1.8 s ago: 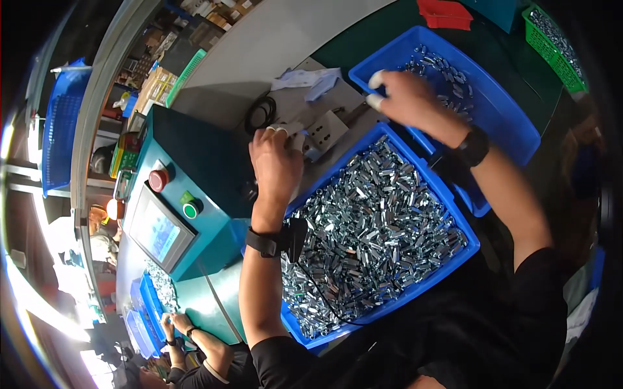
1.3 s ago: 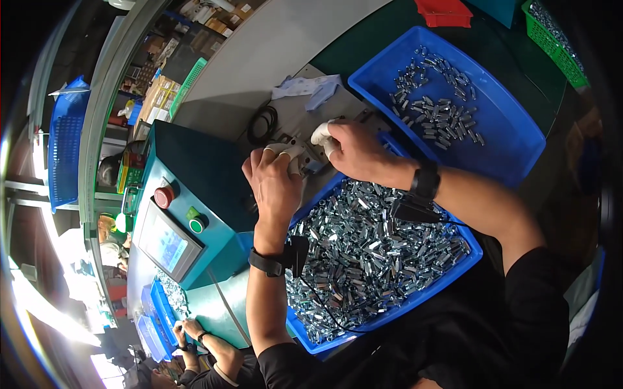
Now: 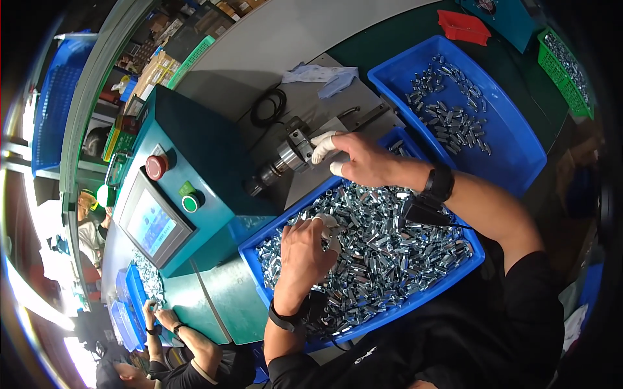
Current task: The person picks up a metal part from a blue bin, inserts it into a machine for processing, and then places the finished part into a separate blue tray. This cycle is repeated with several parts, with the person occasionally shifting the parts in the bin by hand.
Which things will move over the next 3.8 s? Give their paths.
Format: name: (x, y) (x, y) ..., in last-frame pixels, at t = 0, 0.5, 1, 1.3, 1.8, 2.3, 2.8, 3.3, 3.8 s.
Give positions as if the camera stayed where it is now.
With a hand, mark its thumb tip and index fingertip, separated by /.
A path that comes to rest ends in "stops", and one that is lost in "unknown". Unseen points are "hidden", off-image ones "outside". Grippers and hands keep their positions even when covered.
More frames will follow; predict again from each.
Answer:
sliding metal fixture block: (313, 139) (304, 149) (322, 139) (335, 133) (327, 138) (325, 132) (319, 139) (317, 138) (315, 143)
silver hex metal part: hidden hidden (303, 228) (292, 202) hidden hidden hidden hidden hidden
left hand: (330, 240)/(329, 227) (317, 227)/(320, 208) (320, 224)/(313, 209) (308, 199)/(297, 192) (301, 148)/(302, 135) (321, 214)/(312, 200) (348, 250)/(340, 233) (343, 248)/(339, 230) (343, 242)/(343, 235)
right hand: (333, 168)/(317, 162) (309, 137)/(303, 127) (314, 128)/(313, 112) (412, 104)/(422, 95) (334, 131)/(343, 126) (337, 173)/(326, 167) (335, 190)/(322, 182) (333, 184)/(321, 177) (323, 143)/(311, 127)

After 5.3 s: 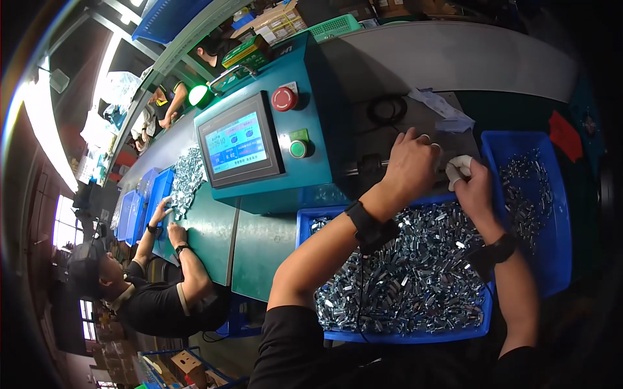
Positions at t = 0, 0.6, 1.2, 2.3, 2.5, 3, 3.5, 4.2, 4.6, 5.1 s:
sliding metal fixture block: (443, 170) (438, 163) (436, 162) (430, 159) (425, 161) (425, 161) (424, 162) (430, 155) (443, 162) (443, 162)
left hand: (428, 165)/(433, 156) (421, 158)/(422, 151) (415, 158)/(418, 148) (396, 258)/(393, 244) (394, 264)/(389, 251) (389, 267)/(388, 252) (400, 267)/(393, 256) (408, 265)/(407, 258) (416, 272)/(417, 264) (409, 249)/(409, 243)
right hand: (447, 169)/(448, 166) (442, 171)/(444, 169) (443, 168)/(445, 165) (419, 214)/(411, 195) (416, 215)/(406, 195) (412, 213)/(407, 192) (429, 197)/(421, 176) (427, 151)/(431, 132) (515, 143)/(523, 150) (491, 155)/(496, 164)

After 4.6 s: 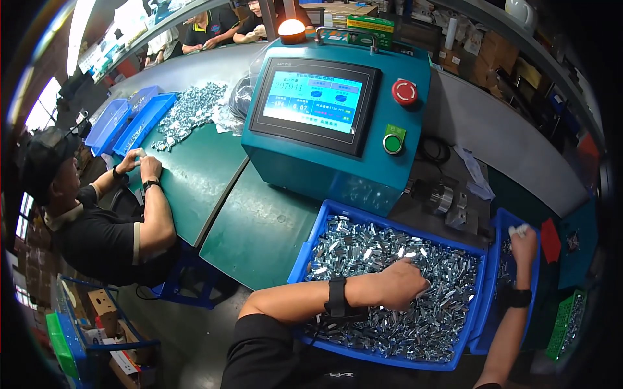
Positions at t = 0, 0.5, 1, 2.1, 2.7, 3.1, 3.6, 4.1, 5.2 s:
sliding metal fixture block: (465, 214) (465, 214) (460, 212) (463, 211) (463, 209) (460, 209) (452, 207) hidden (462, 215)
silver hex metal part: hidden (409, 265) (429, 229) hidden hidden hidden hidden hidden hidden
silver hex metal part: hidden hidden hidden hidden hidden hidden hidden (394, 266) (410, 243)
left hand: (404, 302)/(407, 294) (417, 279)/(419, 274) (426, 237)/(430, 226) (438, 223)/(449, 209) (386, 293)/(392, 281) (388, 288)/(394, 279) (392, 289)/(399, 282) (398, 273)/(409, 266) (411, 250)/(423, 240)
right hand: (512, 227)/(515, 235) (495, 228)/(495, 236) (463, 220)/(466, 221) (443, 237)/(446, 224) (446, 243)/(440, 229) (442, 238)/(438, 223) (446, 228)/(444, 213) (446, 201)/(451, 195) (495, 310)/(499, 308)

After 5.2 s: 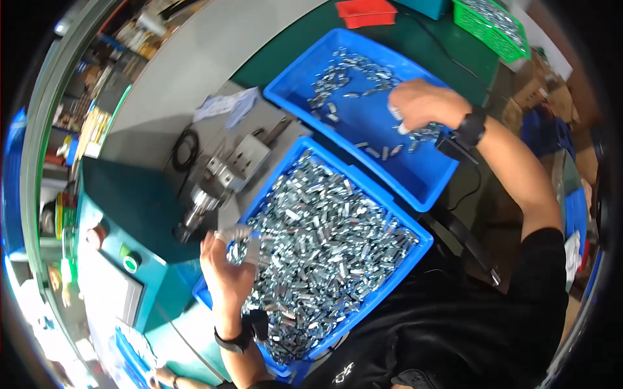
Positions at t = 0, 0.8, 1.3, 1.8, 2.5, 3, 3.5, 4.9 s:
sliding metal fixture block: (241, 162) (237, 166) (228, 169) (230, 170) (225, 175) (233, 168) (241, 161) (240, 161)
left hand: (250, 244)/(243, 231) (214, 193)/(210, 181) (304, 268)/(295, 252) (300, 262)/(290, 252) (279, 259)/(274, 242) (273, 257)/(271, 243) (263, 256)/(259, 243) (245, 244)/(240, 231)
right hand: (408, 127)/(410, 119) (249, 163)/(243, 159) (259, 201)/(245, 203) (250, 202)/(235, 203) (230, 176)/(220, 169) (217, 176)/(219, 167) (340, 96)/(356, 96) (261, 199)/(243, 197)

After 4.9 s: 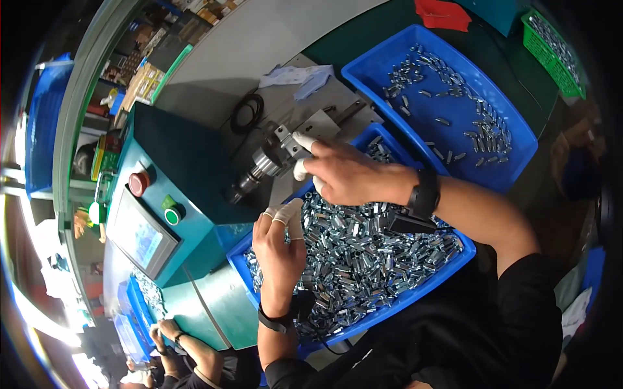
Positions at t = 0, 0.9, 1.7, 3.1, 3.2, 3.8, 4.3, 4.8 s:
sliding metal fixture block: (306, 135) (294, 145) hidden (312, 132) (312, 135) (302, 135) (295, 140) (292, 143)
left hand: (297, 219)/(295, 205) (306, 232)/(300, 220) (301, 231)/(298, 216) (269, 154)/(270, 145) (269, 156)/(271, 146) (315, 228)/(305, 213) (320, 228)/(311, 214) (316, 233)/(312, 219)
right hand: (320, 178)/(303, 172) (313, 159)/(305, 153) (284, 144)/(284, 132) (327, 140)/(331, 133) (328, 141)/(331, 135) (315, 179)/(301, 172) (310, 178)/(297, 177) (307, 164)/(294, 157)

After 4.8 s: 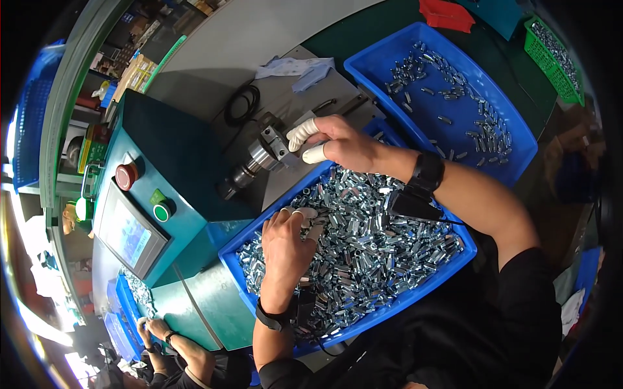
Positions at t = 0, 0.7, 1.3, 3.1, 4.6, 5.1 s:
sliding metal fixture block: (289, 135) (298, 131) (305, 128) (298, 133) hidden (308, 127)
silver hex metal part: (309, 223) (304, 230) (285, 229) hidden hidden hidden
left hand: (312, 229)/(308, 215) (318, 229)/(316, 218) (299, 222)/(292, 214) (329, 235)/(322, 225) (329, 239)/(329, 227) (324, 246)/(322, 234)
right hand: (305, 157)/(292, 150) (277, 134)/(280, 123) (392, 88)/(408, 85) (311, 187)/(302, 178) (279, 134)/(287, 120) (353, 78)/(375, 73)

